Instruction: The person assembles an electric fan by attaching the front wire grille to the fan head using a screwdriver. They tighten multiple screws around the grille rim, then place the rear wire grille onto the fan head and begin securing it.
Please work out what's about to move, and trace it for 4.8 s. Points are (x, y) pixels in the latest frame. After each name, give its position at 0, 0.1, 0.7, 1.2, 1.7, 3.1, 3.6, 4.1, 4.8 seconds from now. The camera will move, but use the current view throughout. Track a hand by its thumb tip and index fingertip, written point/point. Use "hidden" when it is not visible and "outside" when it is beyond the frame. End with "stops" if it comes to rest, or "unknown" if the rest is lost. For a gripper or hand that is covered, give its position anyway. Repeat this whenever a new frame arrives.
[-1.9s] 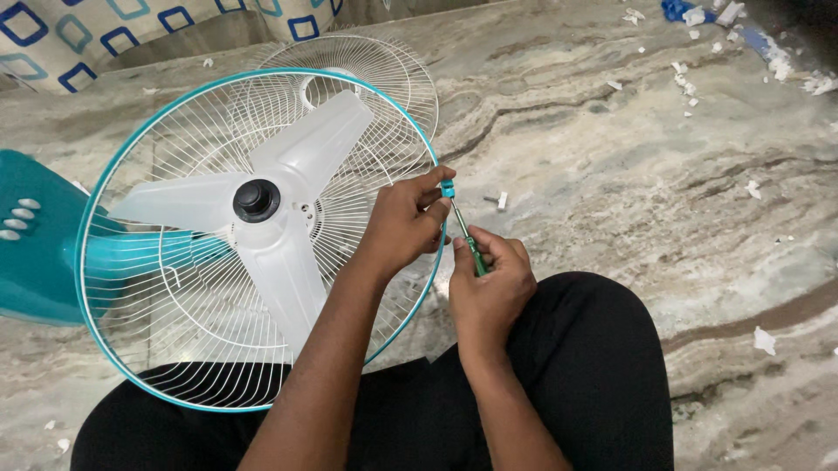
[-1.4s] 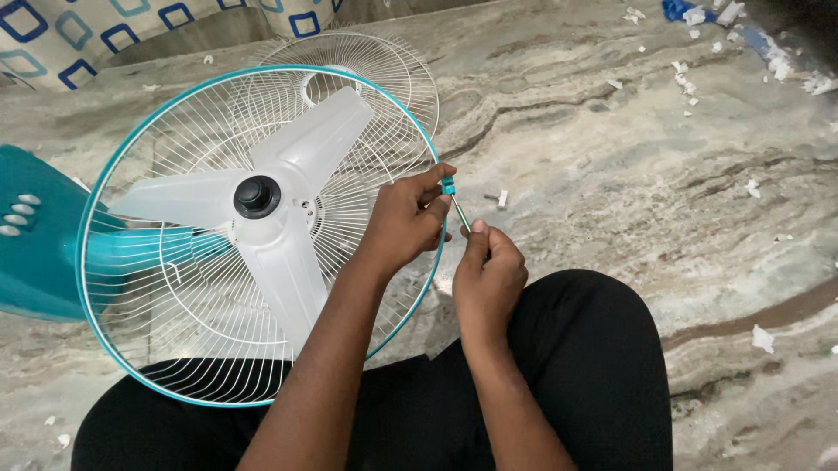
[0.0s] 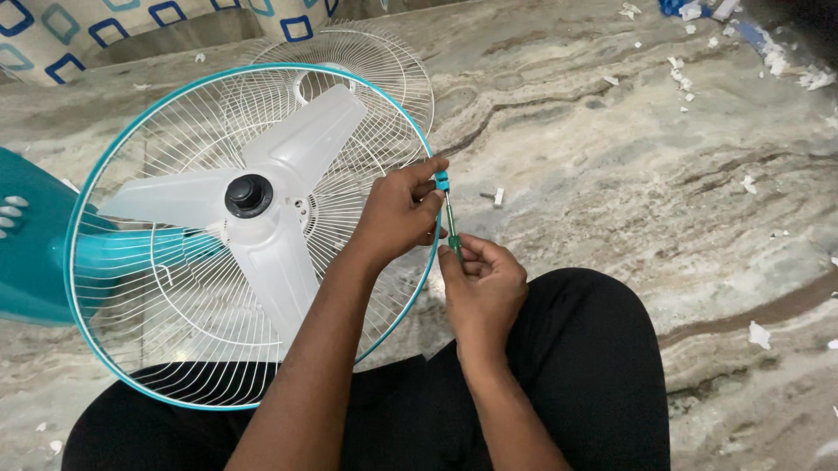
green-handled screwdriver: (453, 235) (453, 237) (461, 242) (463, 242) (459, 239) (461, 224) (463, 224) (473, 237) (467, 236)
right hand: (444, 249)/(458, 237) (443, 249)/(459, 236) (454, 247)/(465, 235) (458, 243)/(465, 229) (450, 242)/(463, 226) (468, 225)/(468, 231) (471, 227)/(464, 234) (462, 230)/(471, 220) (460, 233)/(461, 232)

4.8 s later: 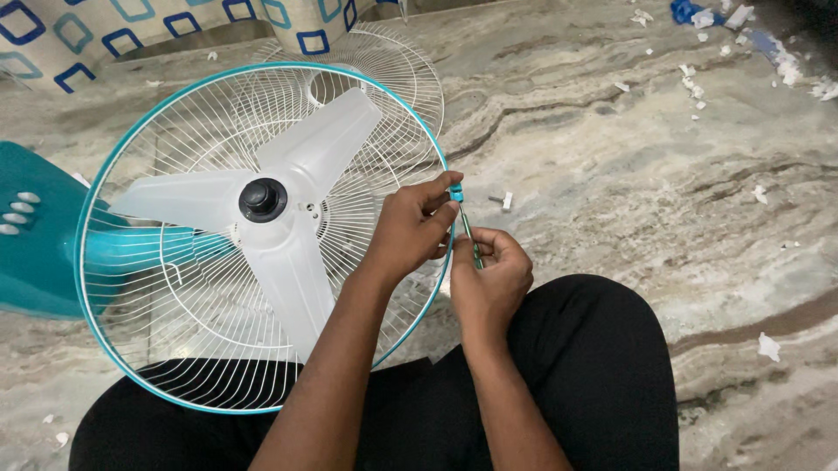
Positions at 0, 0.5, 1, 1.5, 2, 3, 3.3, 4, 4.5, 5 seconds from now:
teal table fan with wire grille: (254, 222) (252, 225) (255, 226) (255, 225) (254, 226) (276, 235) (270, 231) (295, 237) (290, 236) (285, 236)
green-handled screwdriver: (473, 242) (464, 222) (464, 231) (466, 233) (463, 228) (456, 270) (408, 278) stops
left hand: (454, 208)/(460, 180) (452, 209)/(458, 180) (452, 211)/(459, 183) (452, 212)/(459, 185) (453, 211)/(454, 180) (67, 244)/(46, 224) (89, 267)/(67, 246) (106, 264)/(85, 247) (110, 264)/(89, 255) (94, 262)/(73, 251)
right hand: (466, 240)/(467, 238) (468, 229)/(460, 232) (468, 235)/(462, 235) (461, 242)/(464, 231) (468, 235)/(459, 234) (460, 221)/(457, 227) (477, 152)/(458, 170) (472, 188)/(476, 176) (451, 179)/(466, 168) (301, 423)/(324, 402)

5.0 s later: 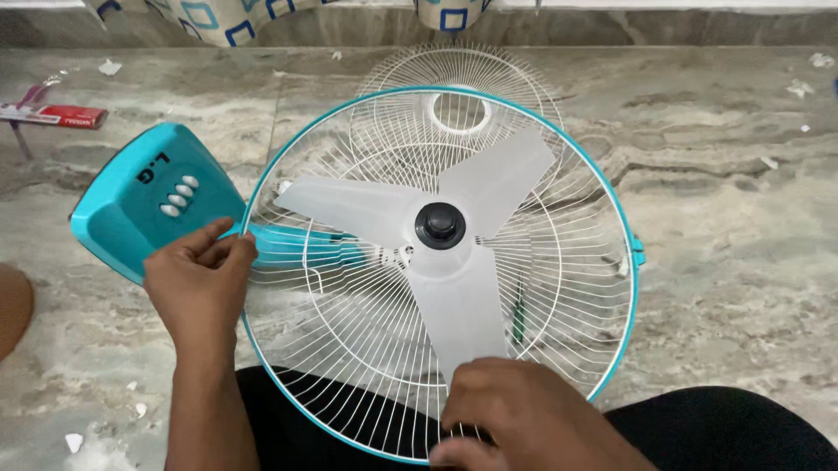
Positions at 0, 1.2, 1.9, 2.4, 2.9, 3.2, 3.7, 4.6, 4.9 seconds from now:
teal table fan with wire grille: (428, 249) (415, 242) (408, 254) (410, 251) (410, 244) (413, 242) (410, 240) (432, 253) (427, 248)
left hand: (245, 237)/(226, 221) (403, 398)/(391, 359) (395, 399)/(399, 395) (402, 410)/(393, 408) (386, 408)/(387, 405) (314, 396)/(259, 376) (285, 377)/(236, 335) stops
right hand: (440, 459)/(461, 440) (434, 380)/(453, 366) (439, 409)/(450, 406) (428, 434)/(445, 418) (436, 419)/(447, 422) (430, 431)/(439, 433) (414, 436)/(431, 459) (410, 462)/outside (403, 451)/(422, 463)

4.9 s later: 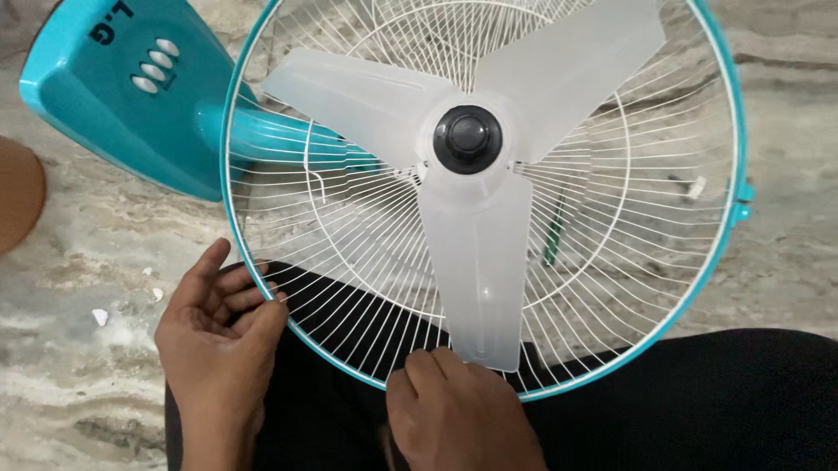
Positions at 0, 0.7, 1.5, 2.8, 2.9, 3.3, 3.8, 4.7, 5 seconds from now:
teal table fan with wire grille: (454, 167) (462, 156) (447, 149) (447, 138) stops
green-handled screwdriver: (555, 233) (555, 233) (555, 233) (794, 244) (796, 241) (781, 239) stops
left hand: (276, 300)/(223, 246) (391, 412)/(394, 381) (397, 384)/(389, 360) (718, 151)/(738, 129) (717, 151)/(742, 127) (712, 152)/(738, 126) (718, 153)/(740, 125) (713, 149)/(740, 122) (712, 148)/(739, 122)
right hand: (405, 396)/(425, 411) (433, 409)/(426, 396) (704, 174)/(706, 181) (764, 251)/(735, 239) (761, 254)/(735, 239) (748, 250)/(719, 238) stops

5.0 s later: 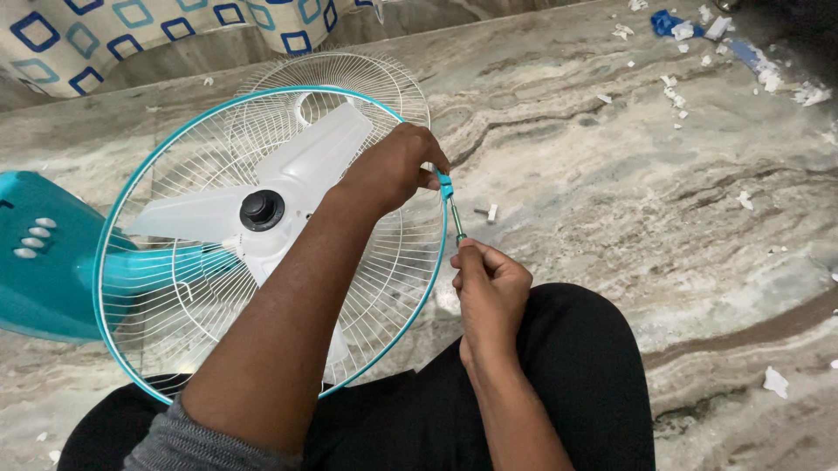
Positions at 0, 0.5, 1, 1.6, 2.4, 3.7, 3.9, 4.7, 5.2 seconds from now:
teal table fan with wire grille: (254, 233) (252, 237) (252, 236) (253, 236) (251, 238) (251, 240) (245, 240) (243, 252) (240, 252)
green-handled screwdriver: (460, 233) (457, 234) (468, 244) (466, 241) (462, 242) (454, 233) (465, 240) (315, 387) (298, 414)
left hand: (438, 190)/(445, 171) (437, 190)/(445, 171) (437, 191)/(447, 173) (437, 191)/(447, 172) (437, 193)/(447, 172) (434, 199)/(447, 179) (436, 200)/(444, 162) (316, 425)/(307, 408) (293, 425)/(298, 409)
right hand: (463, 244)/(451, 245) (455, 246)/(453, 244) (450, 241)/(470, 238) (457, 242)/(462, 229) (455, 239)/(468, 226) (458, 251)/(445, 248) (466, 253)/(452, 248) (334, 429)/(333, 384) (343, 394)/(332, 394)

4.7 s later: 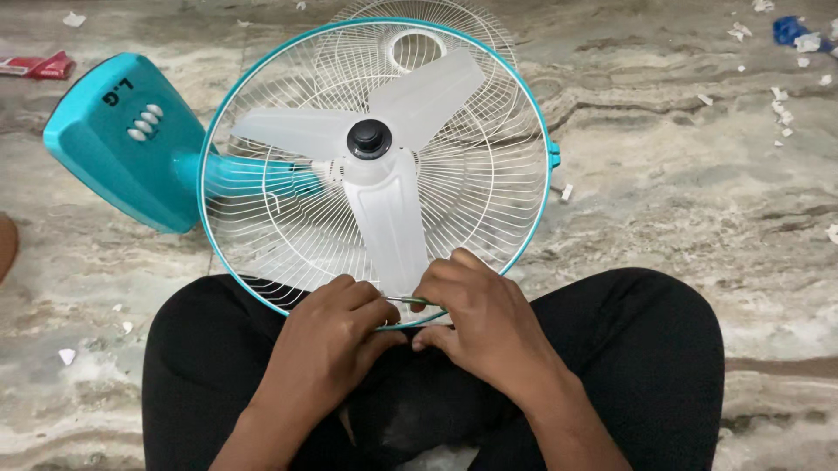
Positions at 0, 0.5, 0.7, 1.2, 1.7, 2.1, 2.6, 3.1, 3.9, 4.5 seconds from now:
green-handled screwdriver: (414, 301) (402, 317) (396, 326) (390, 354) (392, 354) (397, 352) (330, 370) (301, 351) (314, 345) (328, 340)
left hand: (396, 340)/(389, 323) (374, 335)/(384, 321) (368, 336)/(377, 319) (366, 349)/(372, 328) (365, 328)/(360, 325) (350, 338)/(366, 307) (270, 321)/(263, 300) (296, 304)/(290, 296) (314, 311)/(302, 297) (303, 306)/(296, 307)
right hand: (414, 346)/(420, 306) (425, 318)/(417, 315) (426, 317)/(409, 316) (404, 345)/(406, 335) (413, 315)/(420, 326) (422, 327)/(420, 326) (349, 347)/(350, 344) (317, 330)/(311, 318) (338, 328)/(330, 328) (328, 345)/(329, 337)

